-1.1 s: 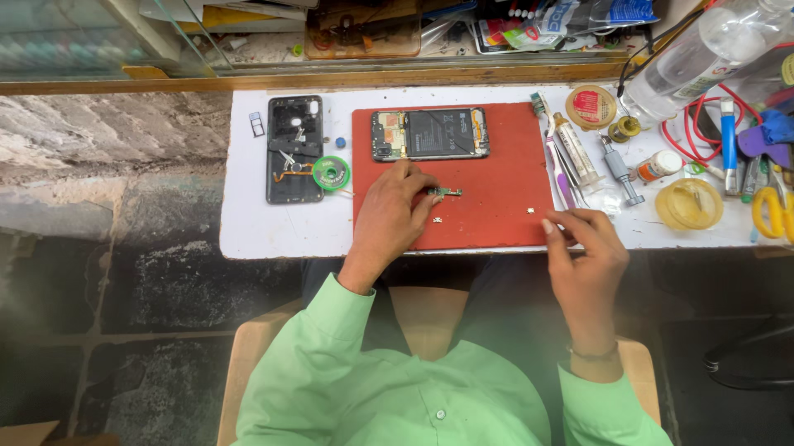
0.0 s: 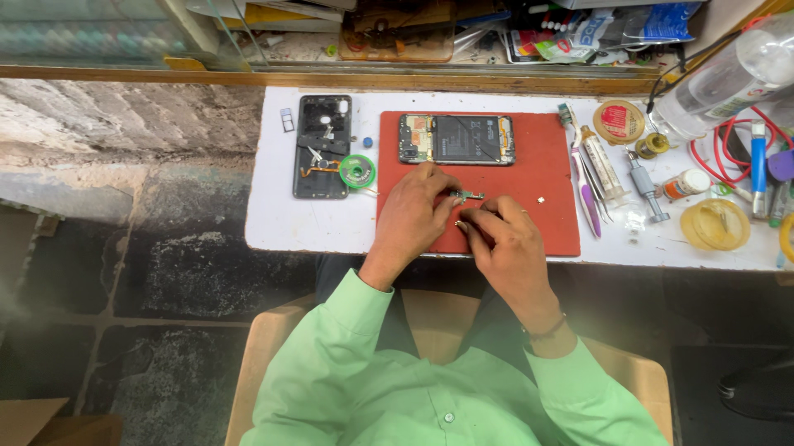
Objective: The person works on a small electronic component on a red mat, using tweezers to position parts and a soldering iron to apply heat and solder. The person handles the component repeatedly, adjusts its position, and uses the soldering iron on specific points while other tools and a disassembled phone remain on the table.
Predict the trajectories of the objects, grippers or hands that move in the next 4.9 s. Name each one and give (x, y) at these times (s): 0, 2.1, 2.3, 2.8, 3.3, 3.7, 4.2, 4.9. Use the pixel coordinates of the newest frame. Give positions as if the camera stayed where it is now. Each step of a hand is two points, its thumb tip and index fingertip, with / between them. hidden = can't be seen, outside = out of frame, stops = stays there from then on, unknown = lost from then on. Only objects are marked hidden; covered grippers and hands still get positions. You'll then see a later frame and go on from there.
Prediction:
tiny metal connector: (460, 224) hidden hidden (493, 203) (478, 207) (480, 206) (477, 206) (472, 203)
left hand: (457, 199)/(456, 190) (467, 193)/(468, 179) (454, 198)/(454, 184) (461, 194)/(460, 177) (473, 208)/(471, 201) (470, 209)/(469, 202) (468, 210)/(469, 203) (467, 201)/(470, 200)
right hand: (465, 226)/(467, 216) (507, 220)/(506, 207) (505, 218)/(501, 208) (493, 211)/(492, 189) (484, 211)/(500, 191) (485, 211)/(492, 198) (491, 208)/(487, 192) (481, 214)/(478, 199)

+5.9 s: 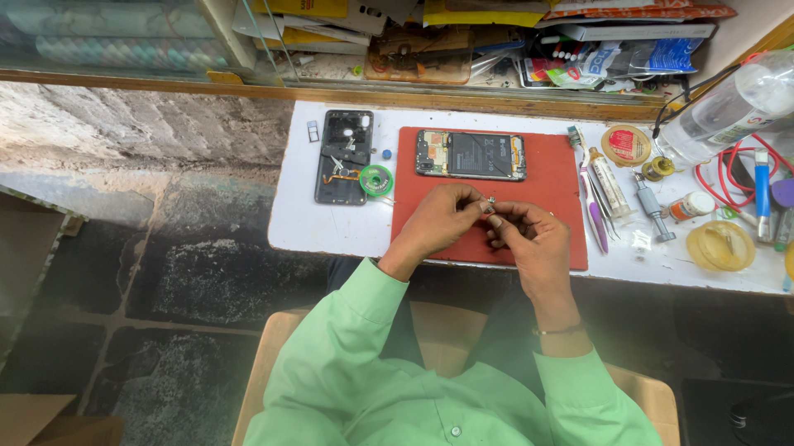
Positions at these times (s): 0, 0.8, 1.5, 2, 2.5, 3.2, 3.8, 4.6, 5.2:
left hand: (485, 204)/(482, 208) (486, 215)/(488, 209) (486, 218)/(488, 207) (488, 220)/(491, 206) (487, 222)/(482, 216) (487, 222)/(484, 212) (481, 210)/(481, 208) stops
right hand: (496, 218)/(493, 207) (500, 218)/(500, 208) (506, 217)/(505, 199) (505, 217)/(504, 197) (506, 222)/(502, 197) (506, 224)/(506, 195) (503, 223)/(499, 203) (486, 212)/(489, 204) (489, 213)/(490, 206)

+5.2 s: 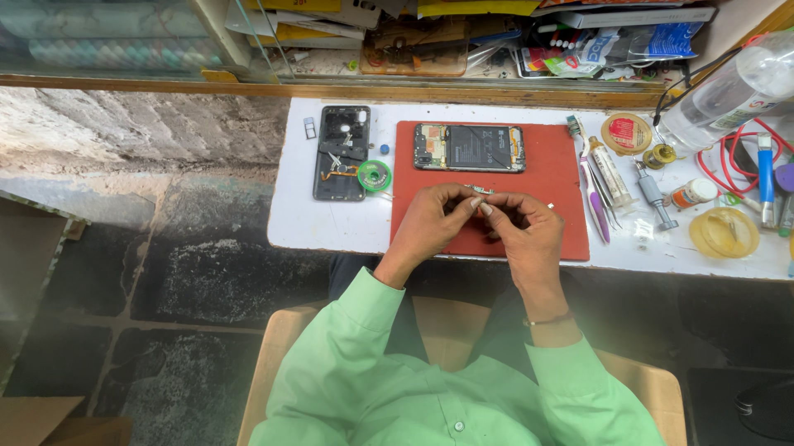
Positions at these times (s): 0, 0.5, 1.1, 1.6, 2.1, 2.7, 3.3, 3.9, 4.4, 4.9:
tiny metal connector: (481, 201) (480, 202) (482, 208) (484, 219) (482, 218) stops
glue tube: (610, 173) (610, 173) (610, 173) (610, 173) (610, 173) (610, 173) (610, 173) (655, 145) (602, 147) (594, 148)
left hand: (477, 200)/(479, 200) (477, 201)/(478, 204) (478, 204)/(477, 209) (478, 214)/(475, 218) (476, 213)/(477, 213) (450, 211)/(459, 207) stops
right hand: (486, 206)/(486, 199) (486, 207)/(487, 196) (487, 217)/(488, 199) (489, 224)/(486, 214) (485, 224)/(490, 214) (480, 233)/(483, 218) (627, 186)/(644, 173) (673, 153)/(675, 142) (630, 143)/(623, 141) (620, 142)/(614, 141)

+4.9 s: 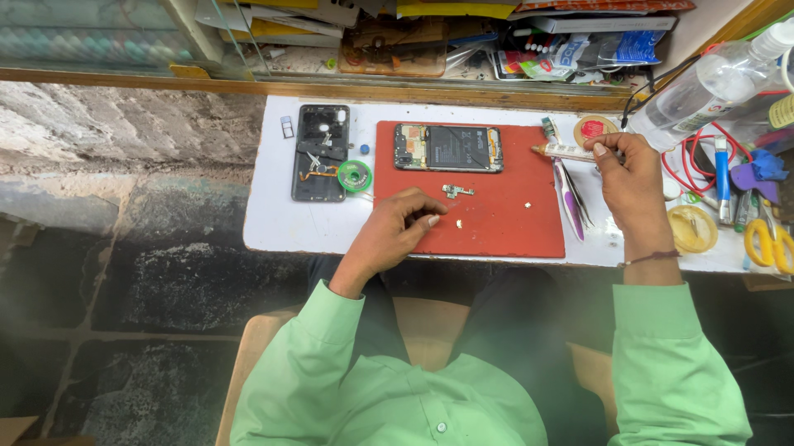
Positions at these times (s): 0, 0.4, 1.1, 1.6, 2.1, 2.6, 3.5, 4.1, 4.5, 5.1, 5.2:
glue tube: (571, 152) (569, 153) (568, 151) (568, 147) (649, 173) (602, 186) (602, 178) stops
purple and white toothbrush: (563, 181) (563, 181) (563, 181) (563, 181) (563, 181) (563, 181) (563, 181) (563, 181) (589, 173) (621, 172) (611, 171)
right hand: (594, 147)/(588, 146) (596, 146)/(590, 145) (595, 145)/(590, 145) (590, 136)/(585, 135) (657, 186)/(656, 174) (595, 206)/(606, 193) (537, 202)/(544, 178) (601, 209)/(611, 198) (586, 191)/(598, 190) (627, 193)/(641, 192) (615, 184)/(630, 179)

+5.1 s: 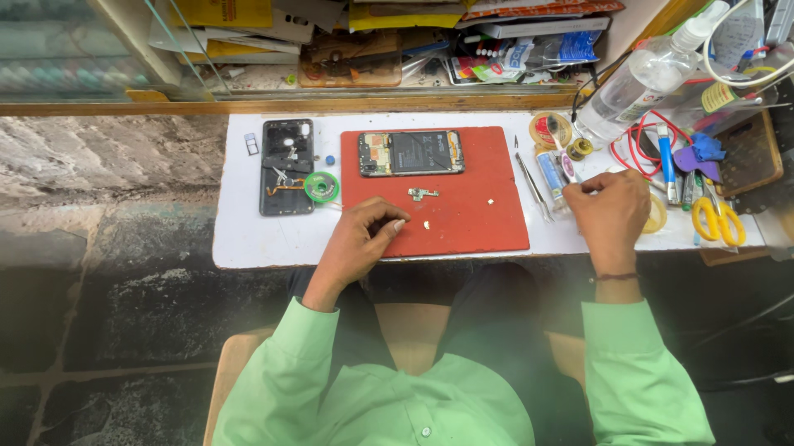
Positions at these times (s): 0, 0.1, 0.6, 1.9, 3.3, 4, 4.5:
small thin metal blade: (516, 142) (516, 142) hidden (506, 160) (496, 151) stops
right hand: (579, 185)/(591, 183) (567, 178)/(580, 172) (523, 143)/(529, 144) (509, 163)/(510, 151) (499, 153)/(497, 148) stops

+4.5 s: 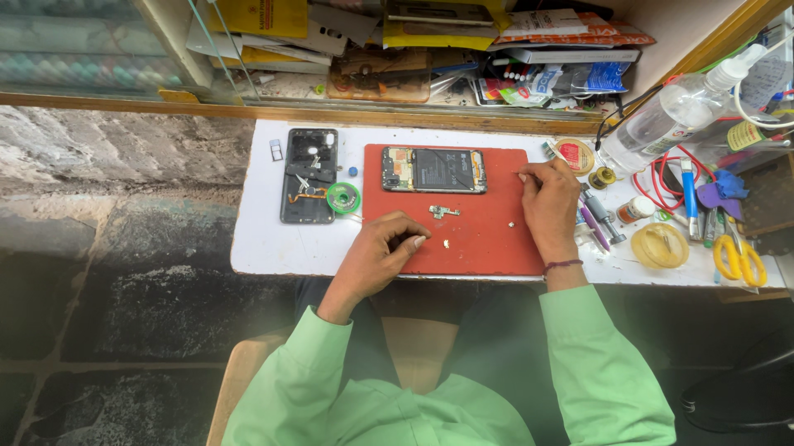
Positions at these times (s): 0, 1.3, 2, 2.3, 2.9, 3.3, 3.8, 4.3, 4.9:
tiny metal connector: (445, 243) (445, 243) (445, 243) (445, 243) (451, 234) (454, 228) (459, 221) stops
small thin metal blade: (521, 173) (520, 174) (521, 191) (503, 235) (494, 244) (496, 243) (484, 226) (467, 224) (467, 224)
left hand: (421, 240)/(424, 237) (421, 239)/(423, 237) (425, 232)/(425, 225) (432, 219)/(428, 211) (449, 246)/(447, 244) (453, 253)/(453, 247) (454, 222)/(457, 217) stops
right hand: (524, 174)/(523, 171) (522, 174)/(522, 172) (524, 197)/(525, 192) (508, 242)/(510, 233) (501, 251)/(504, 243) (503, 251)/(505, 243) (489, 235)/(493, 229) (475, 232)/(478, 226) (475, 234)/(476, 227)

